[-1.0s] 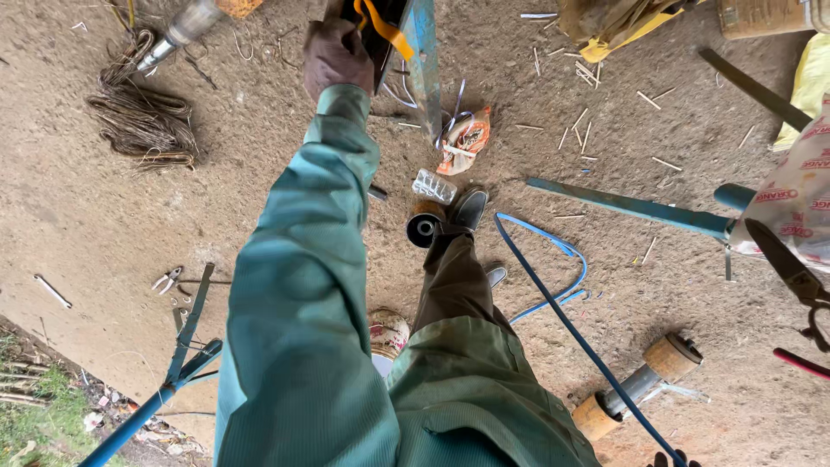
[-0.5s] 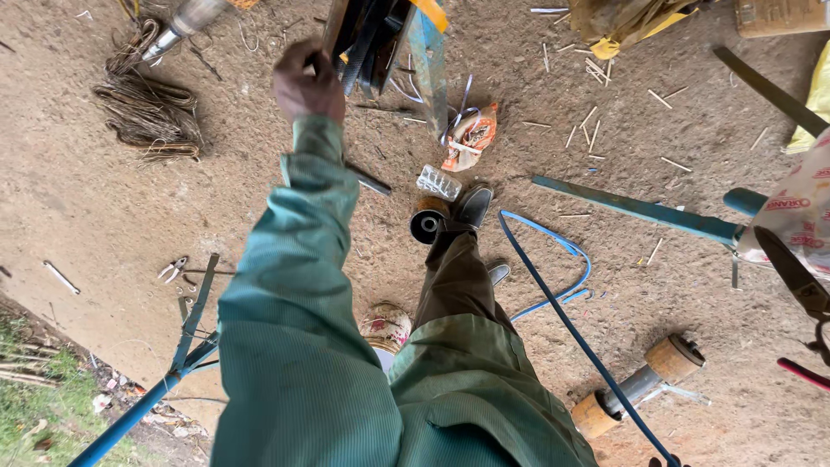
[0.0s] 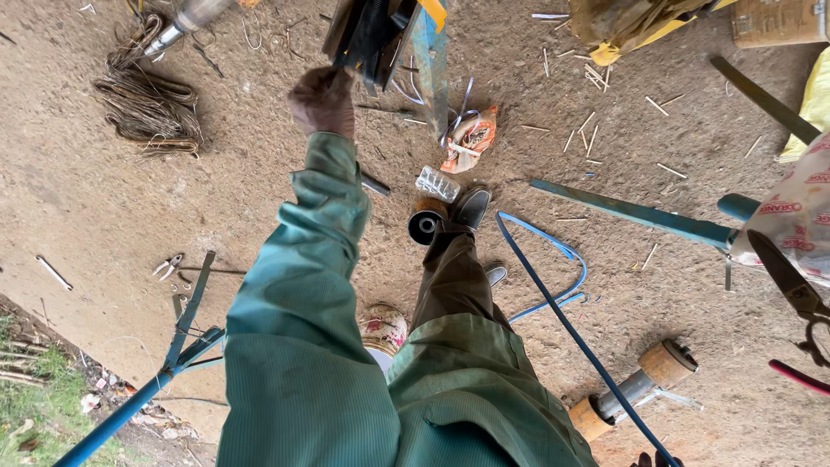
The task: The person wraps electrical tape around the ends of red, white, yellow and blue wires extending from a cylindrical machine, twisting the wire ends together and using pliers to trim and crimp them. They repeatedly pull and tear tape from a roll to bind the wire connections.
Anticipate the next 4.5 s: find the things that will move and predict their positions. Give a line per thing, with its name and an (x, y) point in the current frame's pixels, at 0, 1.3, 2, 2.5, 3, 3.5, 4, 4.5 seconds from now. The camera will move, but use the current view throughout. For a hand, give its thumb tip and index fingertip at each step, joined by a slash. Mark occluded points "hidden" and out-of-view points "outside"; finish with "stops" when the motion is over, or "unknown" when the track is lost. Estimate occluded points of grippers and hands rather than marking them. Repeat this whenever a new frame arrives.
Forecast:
black tape strip with orange backing: (345, 54) outside outside outside outside outside outside outside
long blue cable: (510, 240) (626, 357) stops
left hand: (349, 62)/(345, 63) outside outside outside outside outside outside outside
right hand: (673, 455)/(645, 439) outside outside outside outside outside outside outside

